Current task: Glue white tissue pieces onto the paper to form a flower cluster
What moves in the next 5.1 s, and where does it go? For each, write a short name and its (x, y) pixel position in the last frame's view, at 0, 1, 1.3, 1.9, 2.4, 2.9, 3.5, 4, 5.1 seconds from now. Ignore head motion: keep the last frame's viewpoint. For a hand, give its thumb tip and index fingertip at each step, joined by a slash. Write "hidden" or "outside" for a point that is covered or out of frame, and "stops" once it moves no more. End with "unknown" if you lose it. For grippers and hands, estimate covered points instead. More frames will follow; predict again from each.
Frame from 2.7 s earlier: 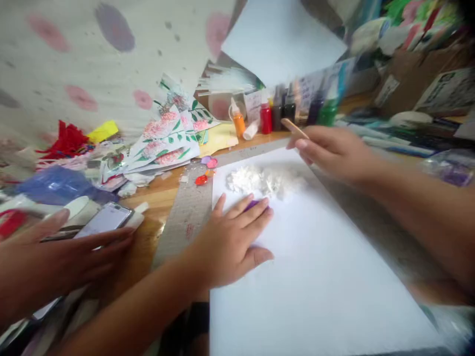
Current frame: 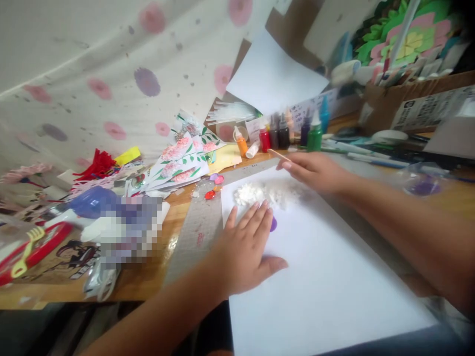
wooden craft stick: (284, 158) (285, 158) (276, 167) (288, 219) (297, 216) hidden hidden hidden (311, 222)
left hand: (288, 263)/(273, 214) (273, 248)/(271, 220) (269, 248)/(268, 218) (259, 245)/(270, 213) (259, 250)/(266, 222) (253, 256)/(265, 228) (254, 261)/(265, 227) (259, 265)/(271, 224) (267, 265)/(275, 215)
right hand: (282, 165)/(280, 172) (282, 166)/(281, 172) (281, 175)/(271, 168) (312, 229)/(275, 216) (316, 224)/(303, 208) (282, 260)/(268, 226) (282, 264)/(266, 219) (286, 258)/(271, 209) (312, 169)/(304, 168)

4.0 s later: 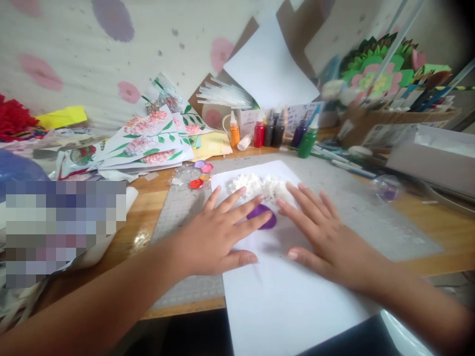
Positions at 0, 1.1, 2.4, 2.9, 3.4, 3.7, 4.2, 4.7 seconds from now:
left hand: (262, 264)/(271, 220) (268, 263)/(274, 211) (274, 260)/(276, 215) (275, 262)/(278, 201) (271, 267)/(278, 221) (271, 277)/(280, 212) (276, 285)/(283, 221) (276, 278)/(276, 219)
right hand: (286, 254)/(275, 204) (310, 168)/(300, 166) (306, 171)/(297, 171) (317, 165)/(306, 166) (315, 165)/(305, 168) stops

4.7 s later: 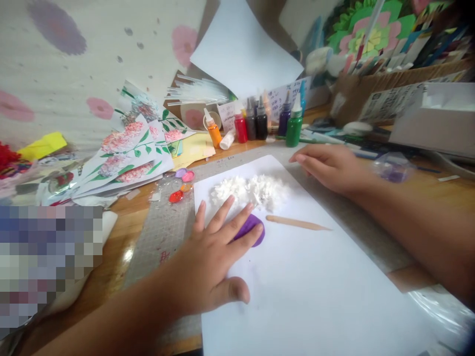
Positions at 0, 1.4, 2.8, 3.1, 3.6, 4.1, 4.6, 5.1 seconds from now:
left hand: (259, 309)/(263, 228) (248, 272)/(250, 218) (237, 259)/(236, 212) (234, 256)/(238, 215) (218, 263)/(224, 224) (219, 260)/(225, 220) (229, 254)/(234, 221) (227, 249)/(231, 220)

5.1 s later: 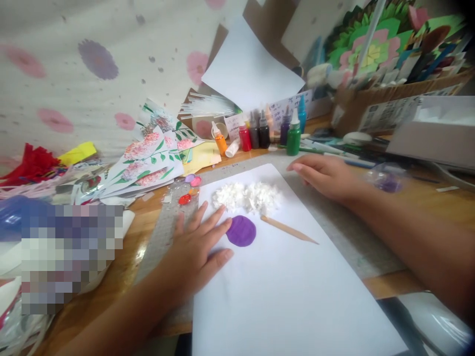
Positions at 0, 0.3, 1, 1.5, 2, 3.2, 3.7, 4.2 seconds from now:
left hand: (227, 248)/(232, 222) (229, 254)/(229, 213) (231, 248)/(239, 220) (228, 253)/(244, 216) (228, 240)/(238, 208) (227, 282)/(232, 232) (227, 293)/(230, 229) (225, 262)/(231, 231)

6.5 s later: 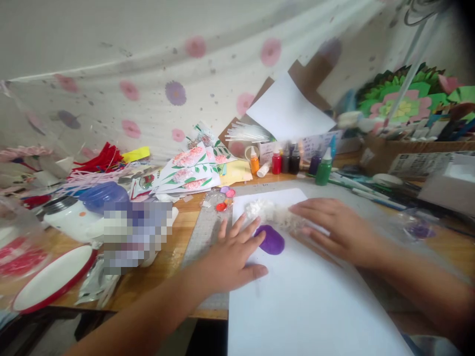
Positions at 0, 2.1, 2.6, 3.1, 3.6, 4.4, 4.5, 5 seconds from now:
thin white tissue piece: hidden (425, 171) (263, 213) (259, 219) (262, 217) (262, 212) (264, 215) (264, 204)
left hand: (268, 271)/(266, 234) (262, 233)/(265, 216) (264, 219)/(263, 218) (260, 214)/(247, 223) (257, 219)/(260, 204) (260, 216)/(261, 209) (263, 217)/(261, 213) (253, 205)/(252, 204)
right hand: (306, 228)/(290, 211) (388, 184)/(389, 184) (273, 213)/(260, 213) (273, 211)/(274, 215) (269, 212)/(278, 227) (317, 186)/(324, 191) (305, 183)/(309, 186) (274, 204)/(278, 213)

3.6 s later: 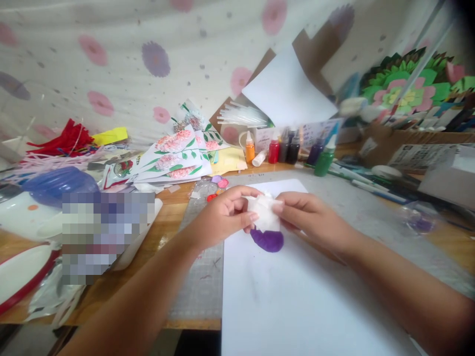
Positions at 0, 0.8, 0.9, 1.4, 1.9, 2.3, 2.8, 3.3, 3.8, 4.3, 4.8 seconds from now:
wooden craft stick: (325, 253) (325, 253) (325, 253) (325, 253) (325, 253) (317, 248) (310, 243) (305, 257) (332, 270) (303, 254) (302, 256)
thin white tissue piece: (263, 213) (262, 206) (264, 209) (265, 197) (263, 225) (265, 238) (271, 238) (275, 245) (276, 245) (276, 238) (275, 238)
left hand: (257, 215)/(260, 197) (260, 211)/(260, 203) (263, 212)/(260, 207) (252, 198)/(251, 196) (240, 228)/(226, 231) (265, 238)/(256, 247) (268, 236)/(254, 245) (273, 240)/(260, 248) (274, 238)/(268, 251) (270, 238)/(270, 240) (267, 233)/(264, 242)
right hand: (272, 207)/(281, 225) (319, 177)/(326, 183) (310, 173)/(312, 177) (276, 197)/(280, 207) (276, 220)/(268, 225) (282, 227)/(276, 224) (327, 243)/(334, 252) (317, 254)/(326, 264) (317, 266)/(310, 268) (296, 251)/(288, 253) (295, 252)/(287, 255)

